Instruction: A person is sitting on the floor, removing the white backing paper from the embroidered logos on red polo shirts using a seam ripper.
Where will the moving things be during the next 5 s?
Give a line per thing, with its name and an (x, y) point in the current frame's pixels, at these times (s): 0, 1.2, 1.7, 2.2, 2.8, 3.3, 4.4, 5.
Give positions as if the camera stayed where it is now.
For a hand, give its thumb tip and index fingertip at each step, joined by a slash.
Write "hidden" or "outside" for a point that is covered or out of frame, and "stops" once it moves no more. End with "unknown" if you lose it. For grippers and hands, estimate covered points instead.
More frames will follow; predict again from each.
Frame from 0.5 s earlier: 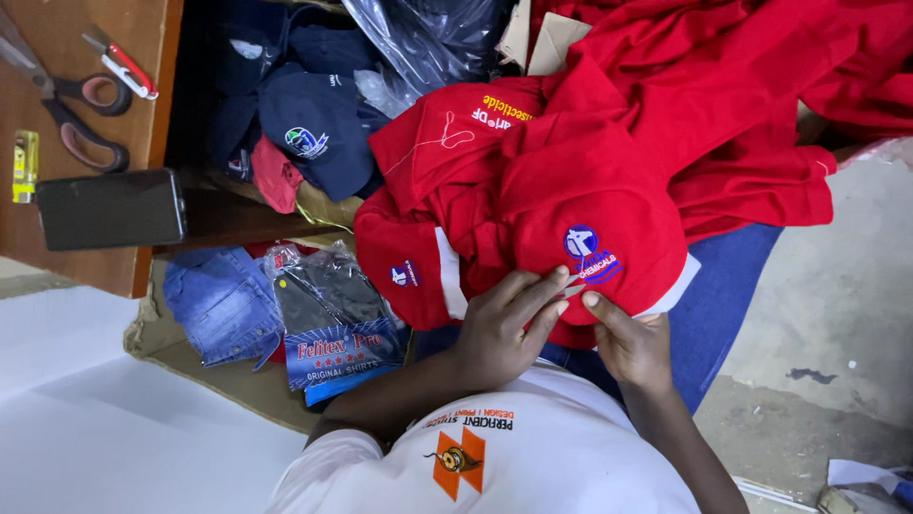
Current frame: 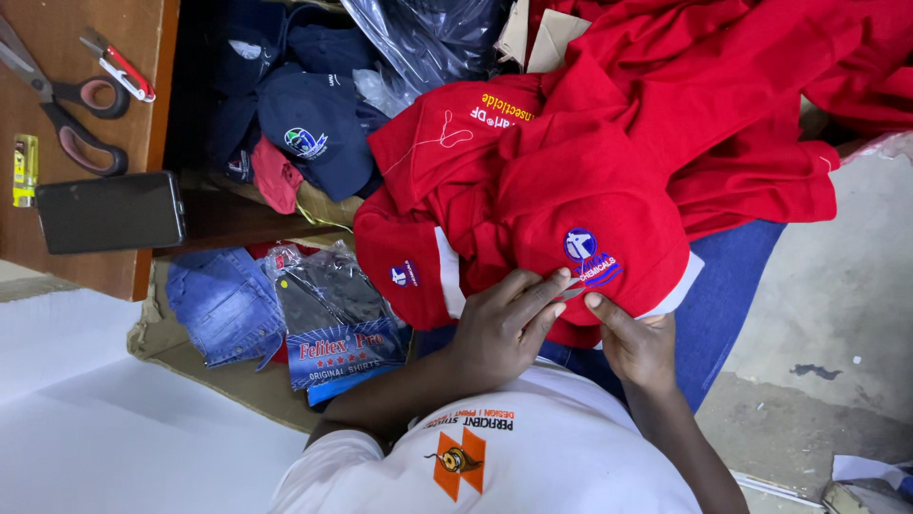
right hand: (585, 296)/(618, 241) (590, 298)/(610, 250) (583, 297)/(603, 252) (589, 299)/(606, 252) (594, 299)/(610, 252) (590, 300)/(606, 251) (589, 299)/(606, 248) (587, 301)/(601, 254)

